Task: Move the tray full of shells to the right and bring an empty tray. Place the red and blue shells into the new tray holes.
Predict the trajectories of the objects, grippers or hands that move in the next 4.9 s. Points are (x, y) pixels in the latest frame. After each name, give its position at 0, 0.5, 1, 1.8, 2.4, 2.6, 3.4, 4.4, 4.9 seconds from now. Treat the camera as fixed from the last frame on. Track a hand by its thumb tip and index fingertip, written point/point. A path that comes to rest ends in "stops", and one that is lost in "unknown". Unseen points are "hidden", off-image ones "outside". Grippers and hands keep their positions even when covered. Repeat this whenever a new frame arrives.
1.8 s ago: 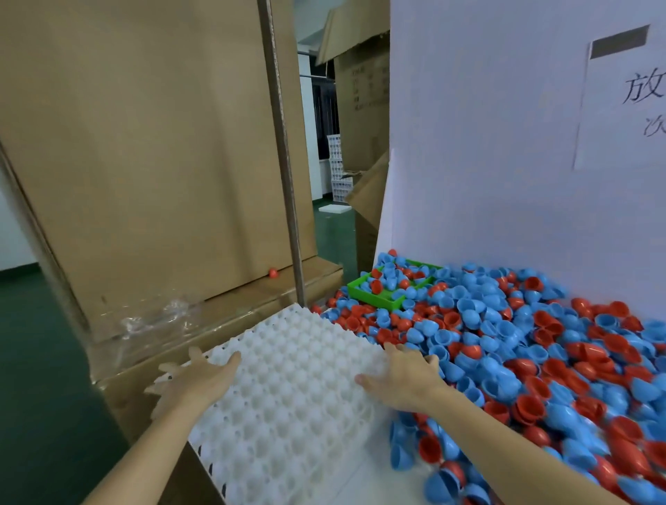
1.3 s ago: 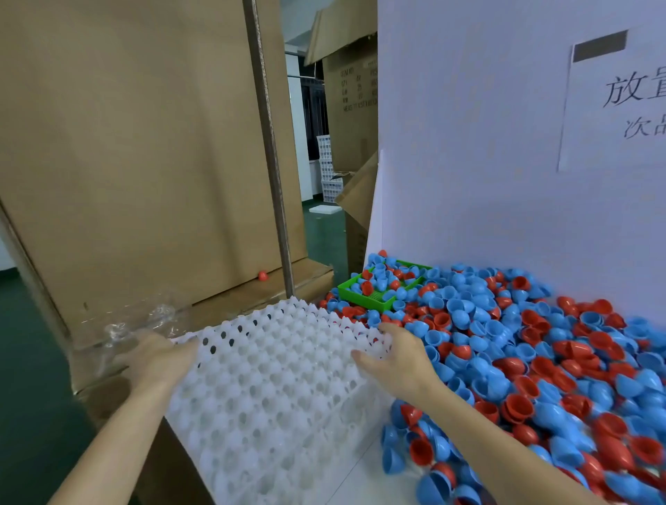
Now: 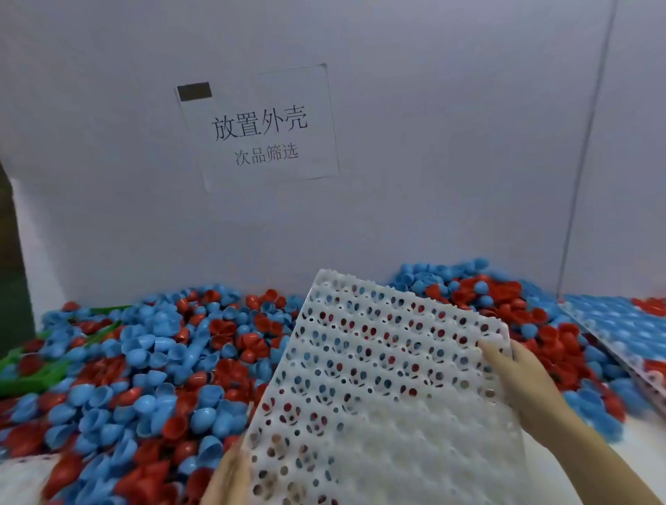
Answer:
white perforated plastic tray: hidden hidden hidden (491, 497) (472, 489) (461, 485) (439, 453) (429, 398) (429, 398)

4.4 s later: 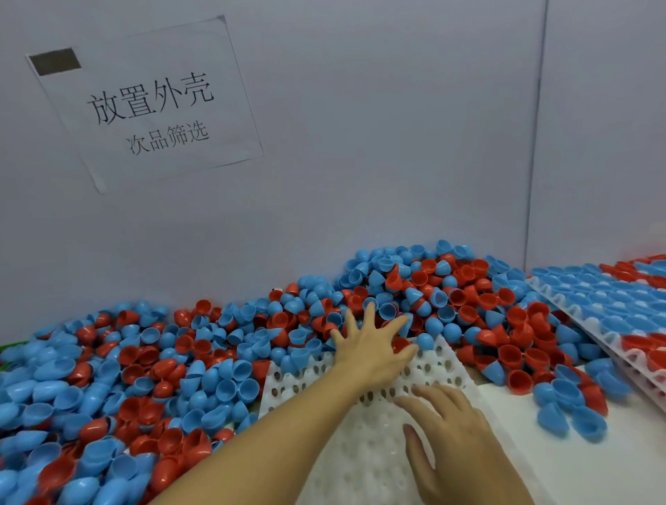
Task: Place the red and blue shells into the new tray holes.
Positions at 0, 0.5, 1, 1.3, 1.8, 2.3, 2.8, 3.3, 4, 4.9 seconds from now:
handful of red and blue shells: hidden hidden hidden (288, 313) (245, 305) (285, 319) (253, 310) (250, 427) (246, 449) (225, 426)
red hinged egg shell: hidden hidden hidden hidden hidden hidden hidden (281, 399) (306, 405) (314, 425)
left hand: (414, 345)/(403, 313) (320, 277)/(325, 253) (309, 324)/(292, 289) (304, 331)/(290, 303) (259, 290)/(253, 289) (303, 325)/(287, 313) (262, 296)/(256, 299) (239, 407)/(254, 383) (249, 423)/(255, 404) (232, 405)/(230, 394)
right hand: (406, 478)/(394, 427) (405, 479)/(398, 422) (405, 405)/(395, 414) (401, 428)/(395, 416) (406, 483)/(397, 425) (404, 486)/(396, 425) (408, 486)/(399, 430) (387, 407)/(400, 409) (303, 412)/(301, 408) (313, 434)/(310, 425)

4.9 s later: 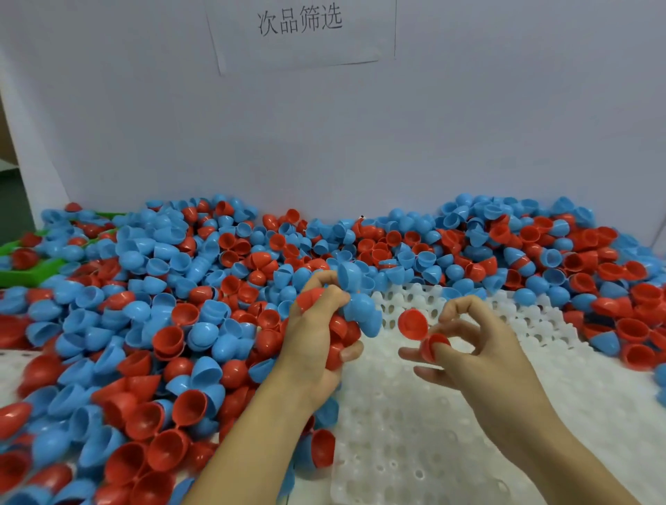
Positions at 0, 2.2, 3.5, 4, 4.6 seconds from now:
handful of red and blue shells: (339, 312) (326, 338) (322, 359) (333, 360) (336, 366)
red hinged egg shell: (424, 335) (374, 471) (366, 473) stops
blue hinged egg shell: hidden hidden (390, 350) (371, 372) (408, 365)
left hand: (346, 297)/(351, 284) (340, 319)/(341, 310) (335, 330)/(339, 318) (353, 337)/(355, 327) (357, 350)/(363, 333)
right hand: (427, 342)/(433, 330) outside (385, 359)/(390, 358) (379, 370)/(364, 360) (403, 359)/(400, 357)

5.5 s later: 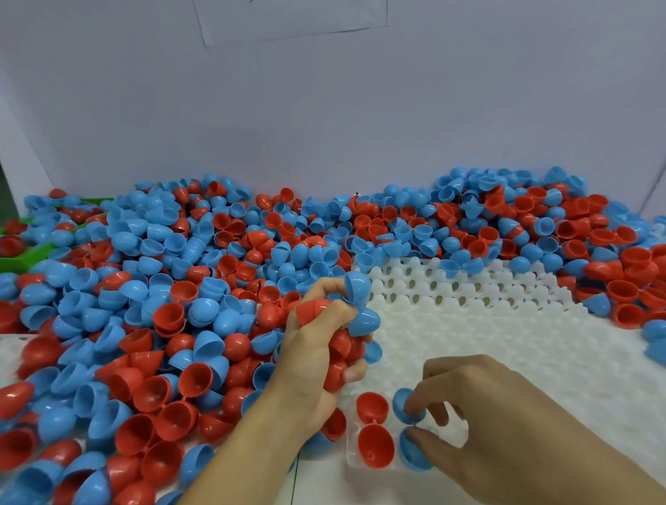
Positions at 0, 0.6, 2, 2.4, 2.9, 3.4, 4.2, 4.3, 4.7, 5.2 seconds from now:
handful of red and blue shells: (341, 331) (370, 334) (337, 324) (338, 324) (348, 327) (364, 344) (341, 336) (334, 335) (341, 337) (324, 327)
blue hinged egg shell: hidden (413, 319) (454, 383) (453, 433) (450, 429) stops
blue hinged egg shell: hidden (372, 289) (366, 293) (367, 294) (386, 303) (410, 312) (477, 359) (494, 387) (487, 434) (482, 425)
left hand: (363, 315)/(371, 298) (425, 337)/(410, 327) (368, 304)/(373, 302) (370, 308)/(375, 304) (395, 320)/(389, 320) (418, 346)/(407, 363) (373, 313)/(375, 335) (365, 308)/(366, 330) (370, 304)/(369, 323) (351, 279)/(348, 303)
right hand: (390, 434)/(386, 407) (407, 338)/(402, 304) (444, 389)/(439, 373) (425, 441)/(431, 424) (443, 358)/(435, 365) (427, 329)/(409, 335) (475, 359)/(473, 364) (493, 390)/(485, 382) (468, 438)/(473, 424) (468, 367)/(464, 380)

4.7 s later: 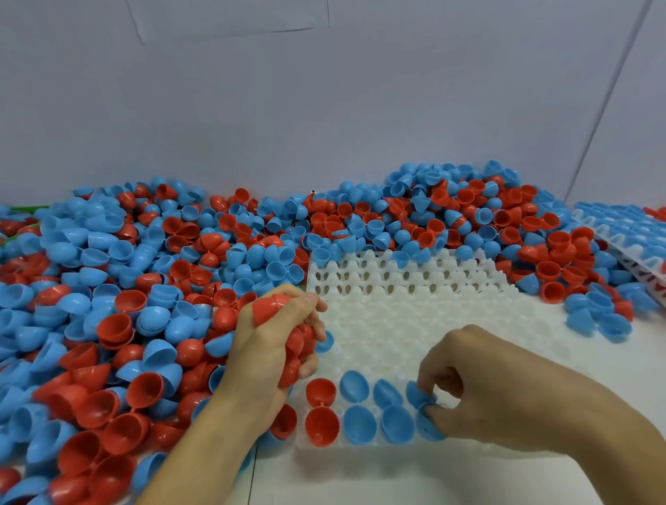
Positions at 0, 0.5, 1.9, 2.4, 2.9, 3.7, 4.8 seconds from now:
handful of red and blue shells: (289, 333) (272, 325) (261, 315) (277, 333) (327, 305) (284, 313) (303, 308)
red hinged egg shell: hidden hidden hidden hidden (327, 275) (340, 252) (348, 279)
left hand: (317, 300)/(316, 318) (296, 276)/(295, 300) (293, 273)/(285, 301) (294, 269)/(305, 297) (367, 281)/(362, 272) (294, 272)/(310, 267) (336, 283)/(344, 278)
right hand: (412, 415)/(416, 402) (410, 350)/(407, 362) (282, 267)/(269, 246) (337, 294)/(321, 283) (345, 310)/(327, 277) (355, 277)/(360, 278) (352, 294)/(344, 274)

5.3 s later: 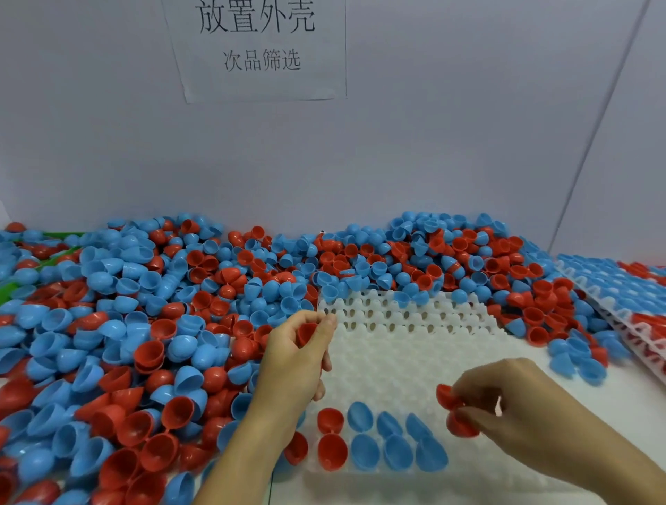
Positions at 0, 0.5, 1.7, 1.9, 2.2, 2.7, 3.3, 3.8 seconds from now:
handful of red and blue shells: (308, 335) (307, 336) (307, 337) (307, 337) (308, 336) (309, 336) (329, 362) (331, 371)
red hinged egg shell: (457, 411) (460, 446) (456, 440) stops
red hinged egg shell: hidden hidden hidden hidden hidden hidden (339, 343) (358, 336)
left hand: (332, 315)/(339, 328) (330, 316)/(340, 331) (329, 318)/(338, 330) (330, 320)/(337, 330) (332, 320)/(340, 332) (332, 321)/(340, 332) (331, 317)/(357, 309) (350, 316)/(362, 315)
right hand: (448, 415)/(445, 417) (442, 437)/(426, 418) (416, 437)/(400, 414) (407, 443)/(392, 412) (402, 434)/(386, 406) (374, 437)/(359, 406) (345, 335)/(325, 319) (360, 337)/(347, 336)

